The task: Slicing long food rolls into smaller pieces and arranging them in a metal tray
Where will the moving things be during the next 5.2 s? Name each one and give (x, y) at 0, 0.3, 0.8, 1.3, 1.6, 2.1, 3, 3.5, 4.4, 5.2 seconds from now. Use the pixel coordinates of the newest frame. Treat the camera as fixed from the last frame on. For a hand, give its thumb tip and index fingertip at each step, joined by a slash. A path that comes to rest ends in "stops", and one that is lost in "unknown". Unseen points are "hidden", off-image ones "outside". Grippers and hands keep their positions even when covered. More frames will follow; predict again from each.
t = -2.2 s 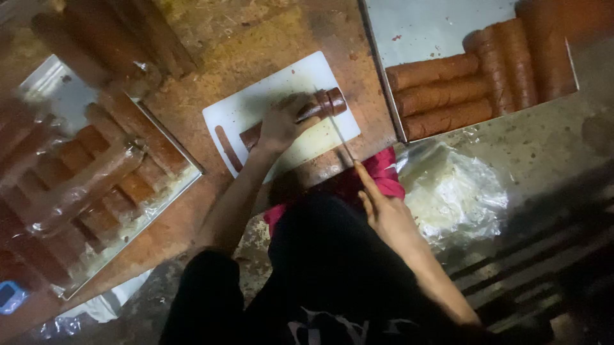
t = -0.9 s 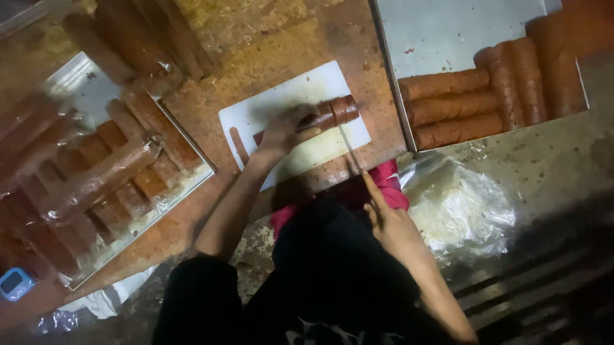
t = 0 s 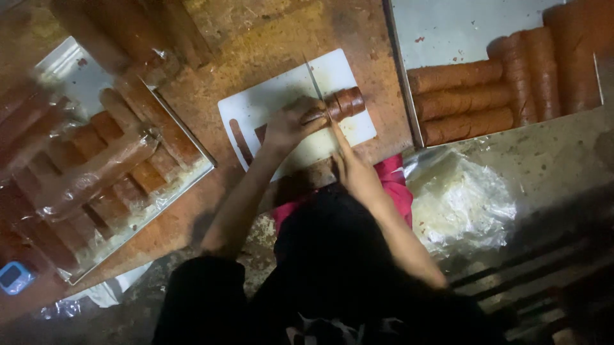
white-handled kitchen knife: (327, 110) (346, 163) (338, 156) (312, 99) (337, 172) (344, 164) (349, 181) (327, 159) (341, 182) (298, 137)
left hand: (327, 117)/(323, 109) (325, 126)/(318, 105) (318, 125)/(310, 113) (320, 123)/(312, 110) (318, 129)/(309, 108) (317, 135)/(312, 120) (314, 140)/(311, 120) (311, 139)/(304, 122) (296, 147)/(292, 128) (301, 141)/(294, 126)
right hand: (332, 156)/(332, 124) (359, 212)/(356, 177) (350, 206)/(347, 172) (320, 146)/(318, 115) (352, 224)/(348, 188) (359, 213)/(352, 178) (363, 229)/(357, 193) (343, 204)/(336, 171) (361, 237)/(353, 200) (312, 182)/(309, 151)

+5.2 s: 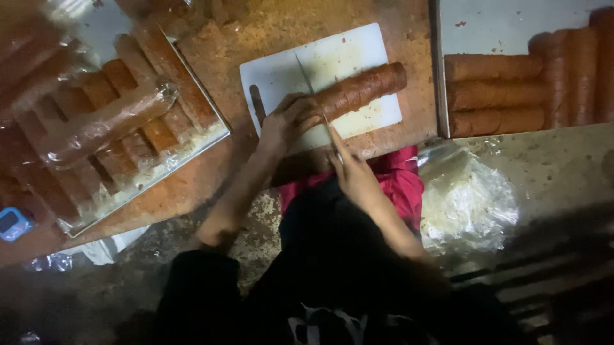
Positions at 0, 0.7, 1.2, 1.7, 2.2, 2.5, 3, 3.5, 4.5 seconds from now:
white-handled kitchen knife: (323, 113) (318, 129) (337, 165) (409, 80) (409, 56) stops
brown food roll: (347, 96) (348, 97) (347, 98) (350, 94) (361, 87) outside outside outside outside
brown food roll: outside outside outside outside outside outside outside outside (324, 92)
clear plastic wrapper: hidden hidden hidden hidden hidden hidden hidden outside (343, 125)
left hand: (328, 117)/(322, 100) (311, 128)/(308, 114) (320, 133)/(312, 108) (318, 126)/(303, 96) (342, 115)/(324, 82) outside outside outside (348, 103)/(307, 71)
right hand: (332, 161)/(332, 130) (329, 175)/(324, 142) (352, 215)/(346, 179) (402, 125)/(416, 99) (385, 105)/(396, 67) (469, 47)/(535, 7) (435, 57)/(455, 45) (443, 138)/(458, 116) (347, 96)/(334, 78)

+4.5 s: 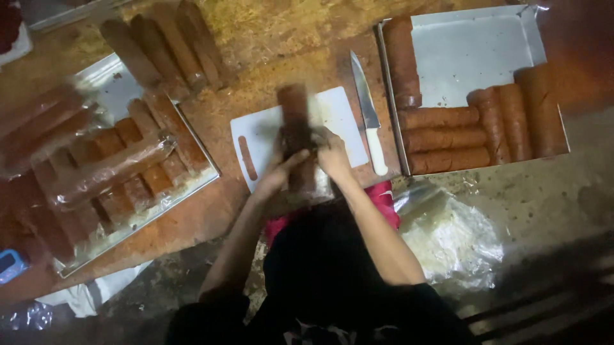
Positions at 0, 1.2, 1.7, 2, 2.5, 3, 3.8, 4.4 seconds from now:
white-handled kitchen knife: (368, 113) (368, 113) (367, 112) (364, 116) (358, 164) (330, 105) (344, 158) (323, 113)
clear plastic wrapper: (313, 163) (428, 244) (455, 234) hidden hidden hidden hidden hidden
left hand: (316, 144)/(284, 121) (310, 150)/(303, 117) (336, 142)/(332, 112) (335, 137)/(335, 109) (334, 131)/(337, 120) (336, 131)/(335, 118) (327, 138)/(327, 124) (323, 127)/(324, 114)
right hand: (321, 141)/(310, 127) (441, 249)/(438, 244) (364, 158)/(376, 140) (362, 149)/(372, 135) (365, 205)/(364, 180) (335, 145)/(333, 117) (353, 202)/(350, 174) (328, 158)/(329, 127)

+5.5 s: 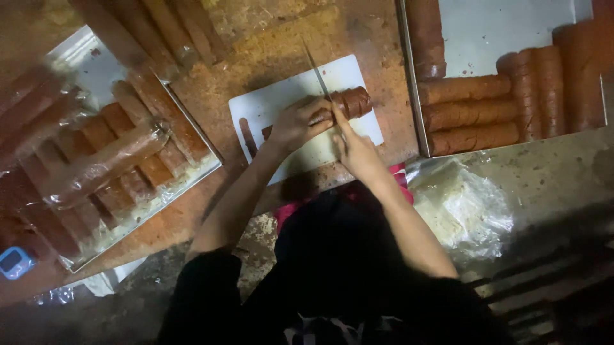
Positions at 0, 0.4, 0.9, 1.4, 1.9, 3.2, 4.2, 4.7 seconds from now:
white-handled kitchen knife: (326, 94) (347, 154) (351, 149) (333, 133) (336, 155) (303, 98) (323, 160) (312, 149)
left hand: (333, 124)/(334, 108) (332, 119)/(331, 105) (326, 120)/(317, 114) (325, 126)/(321, 109) (323, 122)/(319, 107) (313, 129)/(308, 107) (306, 137)/(302, 118) (305, 133)/(299, 115)
right hand: (336, 139)/(333, 109) (359, 203)/(358, 171) (363, 204)/(360, 169) (345, 182)/(341, 148) (341, 192)/(341, 163) (312, 135)/(308, 108) (339, 210)/(333, 175) (324, 189)/(320, 157)

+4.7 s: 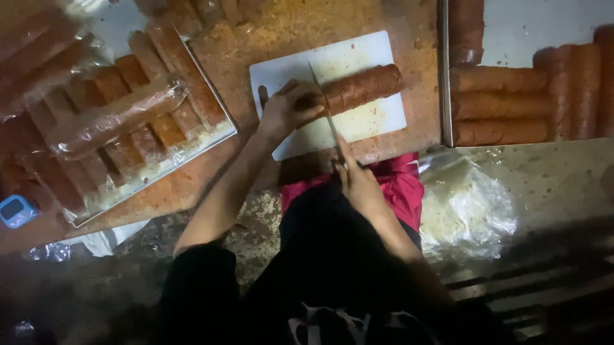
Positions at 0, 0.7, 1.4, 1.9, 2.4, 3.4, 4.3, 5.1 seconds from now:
white-handled kitchen knife: (332, 127) (329, 134) (329, 150) (322, 144) (305, 120) (416, 63) stops
brown food roll: (345, 94) (343, 93) (343, 94) (343, 94) (343, 92) (338, 99) (497, 10) (500, 5)
brown food roll: (233, 10) (233, 10) (233, 10) (233, 10) (233, 10) (233, 10) (233, 10) outside
clear plastic wrapper: (233, 10) (233, 10) (233, 10) (233, 10) (233, 10) (233, 10) (233, 10) outside
left hand: (326, 110)/(322, 90) (317, 118)/(315, 100) (315, 116)/(311, 97) (301, 125)/(300, 108) (301, 123)/(298, 106) (312, 135)/(300, 101) unknown
right hand: (339, 170)/(339, 136) (337, 183)/(335, 151) (336, 195)/(333, 162) (334, 192)/(330, 159) (313, 164)/(310, 130) (371, 110)/(376, 62) (490, 67)/(493, 52) (416, 177)/(420, 158)

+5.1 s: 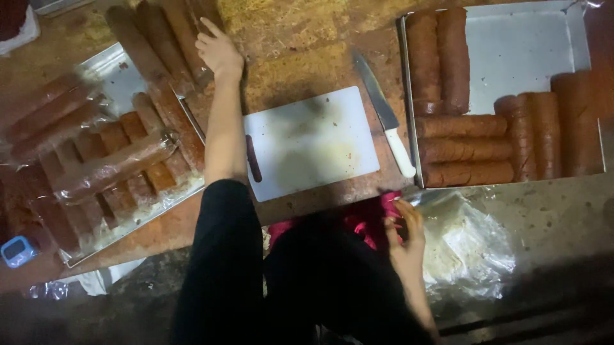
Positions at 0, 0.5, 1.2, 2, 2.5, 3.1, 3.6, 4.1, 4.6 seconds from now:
white-handled kitchen knife: (384, 115) (384, 115) (384, 115) (384, 115) (384, 115) (384, 115) (388, 125) (386, 180) (368, 159)
brown food roll: (211, 38) (322, 104) (326, 172) (312, 140) (317, 145) (321, 147) stops
clear plastic wrapper: (211, 38) (321, 103) (408, 183) (446, 248) (459, 256) (463, 250) stops
left hand: (242, 53)/(200, 19) (330, 143)/(312, 114) (335, 153)/(330, 141) (329, 152)/(324, 119) (332, 151)/(325, 120) (341, 152)/(341, 124) (351, 154)/(346, 116) (357, 146)/(358, 131) (356, 147)/(357, 134)
right hand: (390, 223)/(393, 205) (324, 173)/(333, 146) (480, 183)/(467, 172) (470, 285)/(463, 275) (500, 286)/(490, 297) (465, 209)/(469, 203) (387, 166)/(400, 138) (387, 225)/(389, 197) (371, 206)/(370, 177)

